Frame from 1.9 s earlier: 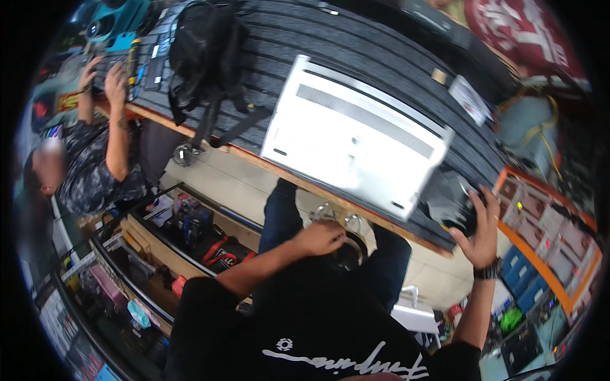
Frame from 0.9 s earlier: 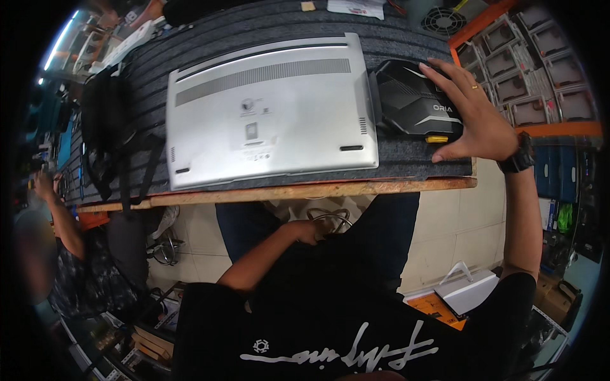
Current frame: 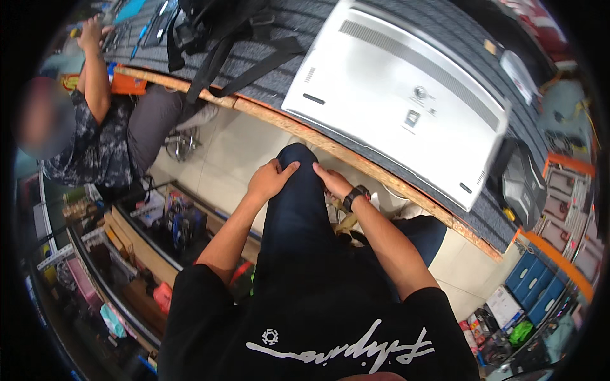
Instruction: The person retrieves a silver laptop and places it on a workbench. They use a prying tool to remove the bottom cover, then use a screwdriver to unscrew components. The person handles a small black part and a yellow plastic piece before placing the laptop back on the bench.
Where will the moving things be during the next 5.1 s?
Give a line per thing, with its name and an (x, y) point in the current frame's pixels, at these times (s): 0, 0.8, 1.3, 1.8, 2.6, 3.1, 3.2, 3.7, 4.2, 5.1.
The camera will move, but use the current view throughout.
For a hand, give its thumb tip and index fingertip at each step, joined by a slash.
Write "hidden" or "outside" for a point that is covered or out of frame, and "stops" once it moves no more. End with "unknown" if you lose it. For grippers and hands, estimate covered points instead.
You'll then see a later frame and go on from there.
black and yellow screwdriver kit case: (520, 181) (520, 181) (520, 181) (520, 181) (570, 164) outside outside outside outside outside
silver laptop: (405, 103) (405, 103) (405, 103) (405, 103) (432, 96) (425, 111) stops
black backpack: (219, 27) (219, 27) (219, 27) (219, 27) (219, 27) outside outside outside (150, 8) (150, 8)
left hand: (297, 168)/(276, 178) (378, 269)/(364, 266) (387, 307)/(377, 303) (369, 231)/(367, 220) (377, 47)/(345, 30) outside outside (318, 24)/outside (315, 20)/outside outside
right hand: (315, 166)/(320, 184) (399, 247)/(400, 254) (408, 310)/(404, 314) (502, 277)/(511, 249) unknown

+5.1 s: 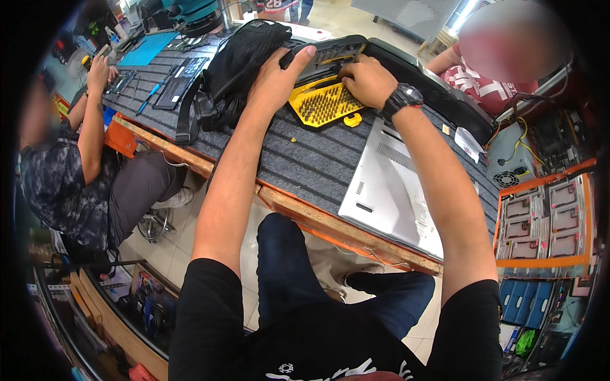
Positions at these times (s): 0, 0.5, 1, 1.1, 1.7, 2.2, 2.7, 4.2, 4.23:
dark gray screwdriver: hidden hidden hidden hidden (341, 66) (336, 66) (361, 73) (392, 73) (401, 72)
left hand: (313, 51)/(282, 50) (315, 53)/(283, 52) (319, 54)/(286, 54) (320, 55)/(286, 54) (293, 42)/(292, 46) (310, 64)/(280, 45) (307, 63)/(284, 44) (317, 74)/(298, 52) (321, 78)/(304, 53)
right hand: (349, 80)/(344, 77) (350, 84)/(340, 82) (344, 71)/(355, 78) (346, 66)/(352, 75) (320, 67)/(338, 41) (347, 58)/(355, 27) (362, 76)/(368, 41) (402, 68)/(415, 29) (414, 69)/(428, 31)

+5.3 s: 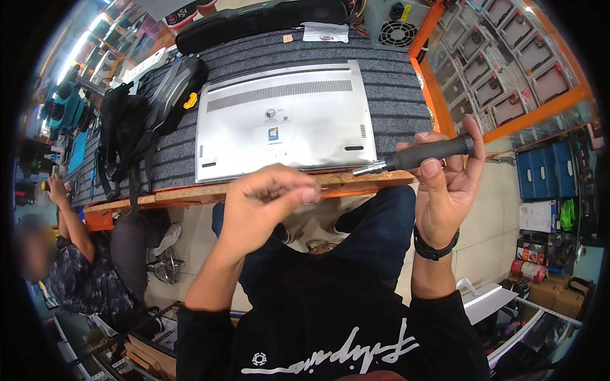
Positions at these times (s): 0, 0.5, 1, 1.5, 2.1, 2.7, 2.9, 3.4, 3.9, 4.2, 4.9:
dark gray screwdriver: (419, 155) (391, 144) (379, 137) (394, 12) (371, 31) (364, 31) stops
left hand: (310, 196)/(312, 177) (308, 148)/(307, 141) (307, 142)/(310, 138) (232, 55)/(235, 48) (243, 77)/(246, 73) stops
right hand: (428, 161)/(461, 118) (408, 151)/(438, 123) (394, 140)/(439, 112) (384, 17)/outside (372, 31)/outside (361, 30)/outside (361, 30)/outside (365, 31)/outside (363, 30)/outside (364, 31)/outside (367, 23)/outside

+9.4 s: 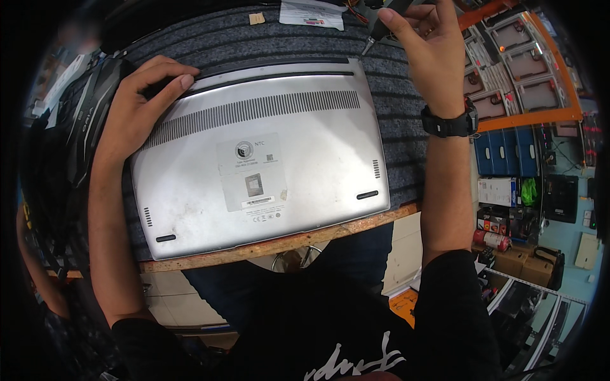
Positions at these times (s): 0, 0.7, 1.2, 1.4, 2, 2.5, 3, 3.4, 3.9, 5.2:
dark gray screwdriver: (385, 22) (386, 23) (387, 23) (388, 25) (393, 11) (384, 22) (384, 12) (387, 11) (406, 8) hidden
left hand: (188, 82)/(193, 74) (188, 82)/(193, 75) (188, 81)/(193, 74) (188, 82)/(193, 74) (322, 61)/(315, 44) (347, 65)/(339, 58) (353, 62)/(344, 53) (353, 64)/(346, 56) (347, 56)/(340, 51) (59, 92)/(59, 92)
right hand: (389, 13)/outside (390, 11)/outside (392, 11)/outside (394, 8)/outside (388, 11)/outside (371, 12)/outside (378, 12)/outside (380, 15)/outside (393, 10)/outside (135, 109)/(121, 75)

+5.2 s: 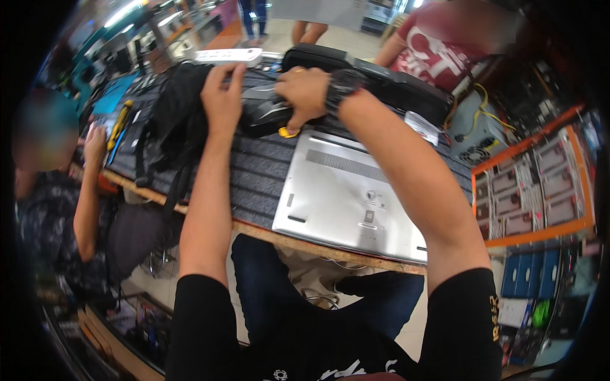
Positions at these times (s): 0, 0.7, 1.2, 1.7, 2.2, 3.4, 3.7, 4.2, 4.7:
black and yellow screwdriver kit case: (267, 109) (275, 97) (284, 99) (345, 66) (421, 82) stops
left hand: (242, 67)/(240, 66) (247, 65)/(244, 64) (253, 81)/(248, 83) (241, 76)/(239, 81) (250, 78)/(245, 80) (266, 75)/(261, 73) (276, 87)/(270, 83) (237, 88)/(233, 88) (270, 76)/(265, 74)
right hand: (293, 128)/(290, 97) (290, 124)/(288, 84) (304, 123)/(297, 84) (364, 93)/(358, 56) (436, 106)/(435, 74) (453, 170)/(462, 180) (447, 177)/(457, 186) stops

